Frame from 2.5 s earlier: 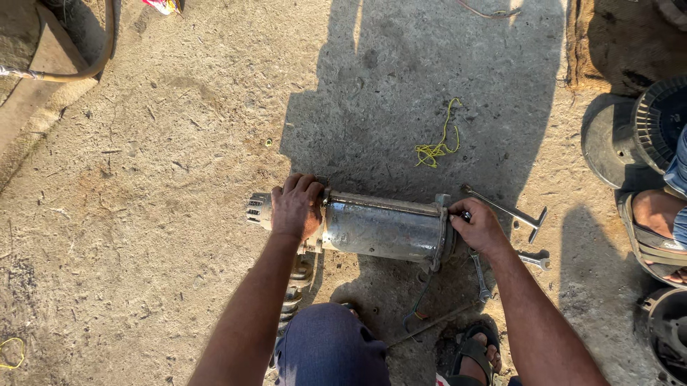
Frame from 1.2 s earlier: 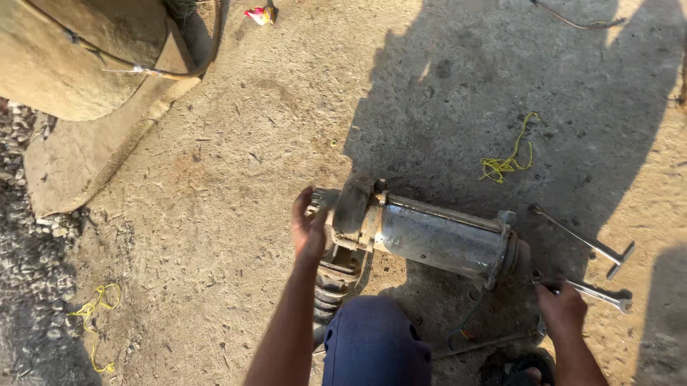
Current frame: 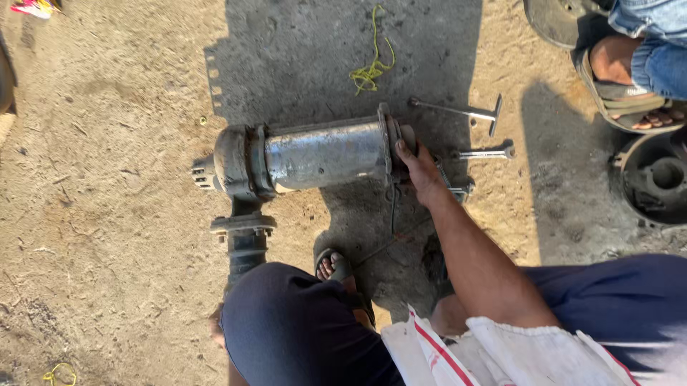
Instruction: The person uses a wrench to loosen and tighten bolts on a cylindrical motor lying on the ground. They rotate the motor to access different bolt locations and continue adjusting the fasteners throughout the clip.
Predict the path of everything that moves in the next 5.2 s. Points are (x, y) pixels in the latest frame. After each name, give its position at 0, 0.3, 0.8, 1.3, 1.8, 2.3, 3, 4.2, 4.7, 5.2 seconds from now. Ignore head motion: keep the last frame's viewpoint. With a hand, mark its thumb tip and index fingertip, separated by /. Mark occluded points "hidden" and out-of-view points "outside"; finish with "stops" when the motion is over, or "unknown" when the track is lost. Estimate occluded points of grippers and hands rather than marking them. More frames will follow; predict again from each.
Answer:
cylindrical metal pump motor: (303, 158) (304, 163) (290, 161) (253, 138) (253, 111) (245, 90) (258, 142) (262, 157) (277, 140) (273, 147)
small silver open-ended wrench: (458, 190) (458, 190) (458, 190) (458, 190) (458, 190) (458, 190) (458, 190) (442, 161) (449, 152) (374, 82)
left hand: (232, 299)/(233, 298) (246, 288)/(249, 283) (124, 295)/(120, 261) (31, 117)/(43, 102) (185, 121)/(168, 125) (190, 96)/(165, 105) (191, 121)/(172, 132) (209, 161)/(190, 182) (303, 136)/(281, 117) (323, 112)/(313, 114)
right hand: (402, 152)/(410, 146) (403, 138)/(414, 138) (383, 116)/(396, 121) (360, 67)/(359, 62) (352, 50)/(358, 46) (350, 42)/(357, 46) (369, 165)/(371, 154) (444, 150)/(450, 143) (458, 162)/(466, 152) (380, 82)/(379, 79)

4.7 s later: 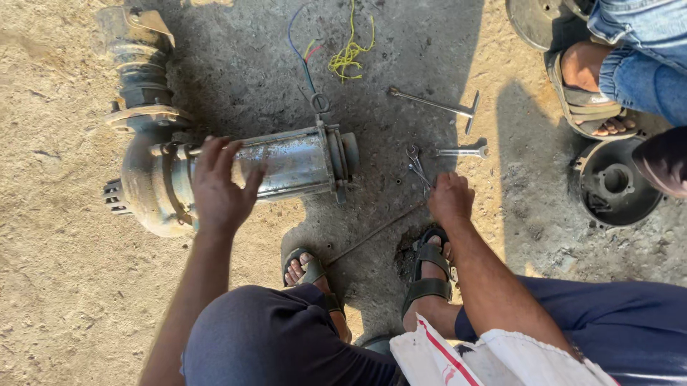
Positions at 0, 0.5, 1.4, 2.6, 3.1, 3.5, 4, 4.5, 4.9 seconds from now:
small silver open-ended wrench: (423, 177) (345, 116) (326, 97) (417, 225) (417, 225) (417, 225) (413, 227) (347, 100) (339, 99)
small silver open-ended wrench: (415, 162) (415, 162) hidden (428, 175) (430, 180) (428, 178) stops
left hand: (262, 167)/(236, 144) (287, 136)/(276, 135) (291, 139)/(279, 140) stops
right hand: (431, 187)/(440, 177) (351, 113)/(350, 108) (326, 75)/(330, 71) (426, 189)/(441, 174) (428, 195)/(440, 186) (413, 199)/(428, 194) (405, 220)/(417, 214) (348, 88)/(349, 79) (334, 88)/(332, 76)

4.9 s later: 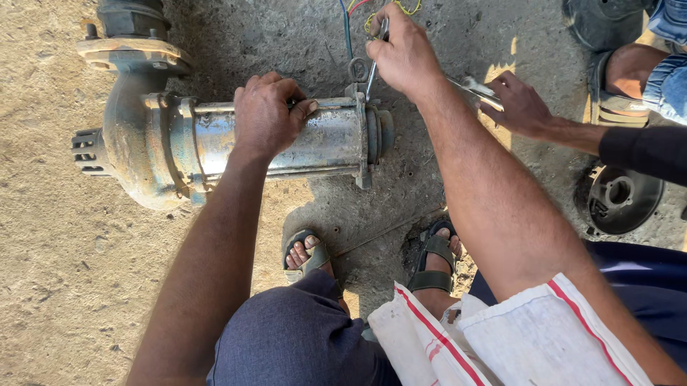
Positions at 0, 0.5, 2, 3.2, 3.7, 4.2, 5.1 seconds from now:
cylindrical metal pump motor: (238, 139) (235, 140) (236, 139) (238, 132) (255, 134) (237, 132) (237, 136)
small silver open-ended wrench: (376, 64) (360, 64) (378, 70) hidden (429, 119) hidden hidden
left hand: (316, 111)/(298, 107) (315, 110)/(297, 107) (317, 107)/(296, 105) (307, 107)/(290, 104) (299, 102)/(280, 102) (304, 101)/(288, 103) (319, 105)/(301, 104)
right hand: (372, 49)/(373, 34) (354, 47)/(360, 62) (374, 35)/(373, 61) (362, 93)/(365, 90) (363, 93)/(363, 78) (361, 104)/(360, 89) (390, 103)/(378, 88)

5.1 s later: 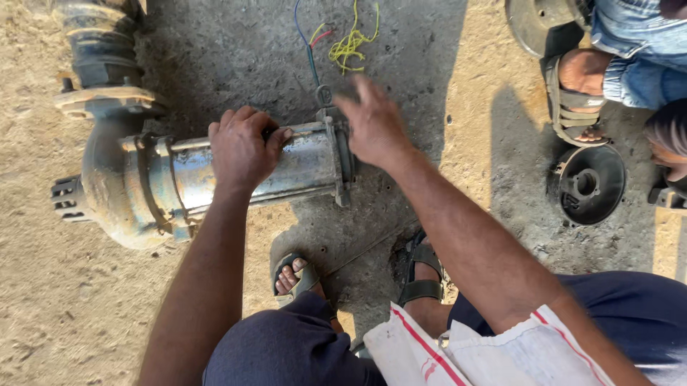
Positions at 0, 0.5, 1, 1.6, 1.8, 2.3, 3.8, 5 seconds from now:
left hand: (292, 134)/(276, 135) (291, 136)/(275, 136) (289, 134)/(272, 135) (289, 135)/(271, 136) (290, 135)/(271, 135) (287, 136)/(268, 136) (283, 133)/(269, 133) (182, 139)/(176, 133)
right hand: (360, 125)/(346, 113) (363, 132)/(349, 119) (367, 131)/(350, 119) (365, 129)/(351, 125) (365, 132)/(352, 122) (341, 124)/(344, 121) (341, 128)/(342, 117) (348, 120)/(349, 119)

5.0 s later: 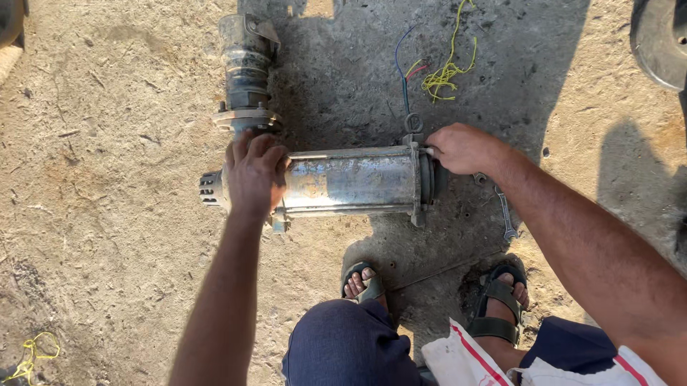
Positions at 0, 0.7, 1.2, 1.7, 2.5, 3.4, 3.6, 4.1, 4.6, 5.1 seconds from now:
small silver open-ended wrench: (478, 176) (478, 176) (478, 176) (476, 171) (470, 146) (424, 122) (423, 121) (426, 119) (427, 122) (426, 124)
small silver open-ended wrench: (506, 212) (506, 212) (497, 219) stops
left hand: (293, 158)/(290, 153) (267, 159)/(282, 151) (280, 157)/(281, 145) (334, 174)/(329, 163) (387, 150)/(363, 163) (386, 142)/(364, 163) stops
right hand: (431, 154)/(432, 154) (428, 166)/(431, 156) (492, 229)/(507, 215) (475, 200)/(486, 194) (469, 160)/(473, 158) (427, 107)/(432, 101) (428, 112)/(428, 107) (428, 109)/(427, 100) (427, 115)/(434, 114) (431, 112)/(432, 112)

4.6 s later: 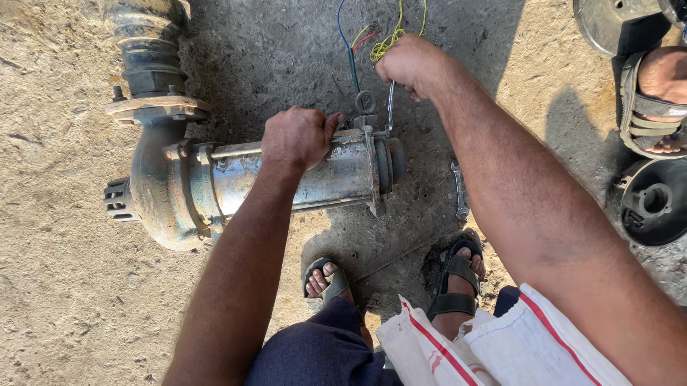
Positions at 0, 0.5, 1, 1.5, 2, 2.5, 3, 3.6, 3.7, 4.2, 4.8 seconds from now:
cylindrical metal pump motor: (257, 178) (257, 178) (253, 179) (270, 163) (262, 172) (255, 177) stops
small silver open-ended wrench: (391, 100) (390, 105) (418, 159) (394, 148) (429, 97) (388, 104) (389, 98) (400, 111) (397, 163) (408, 105) (387, 116)
left hand: (343, 118)/(318, 144) (343, 117)/(318, 143) (339, 116)/(317, 141) (332, 119)/(309, 126) (344, 113)/(322, 133) (340, 115)/(318, 137) (340, 117)/(318, 142) (339, 122)/(317, 146) (338, 122)/(315, 147) (338, 122)/(315, 148) (336, 117)/(314, 142)
right hand: (386, 79)/(393, 78) (391, 77)/(392, 77) (409, 155)/(409, 154) (406, 157)/(416, 154) (425, 84)/(416, 102) (379, 89)/(389, 114) (379, 81)/(389, 110) (389, 116)/(390, 127) (385, 169)/(387, 172) (399, 116)/(404, 118) (387, 143)/(389, 130)

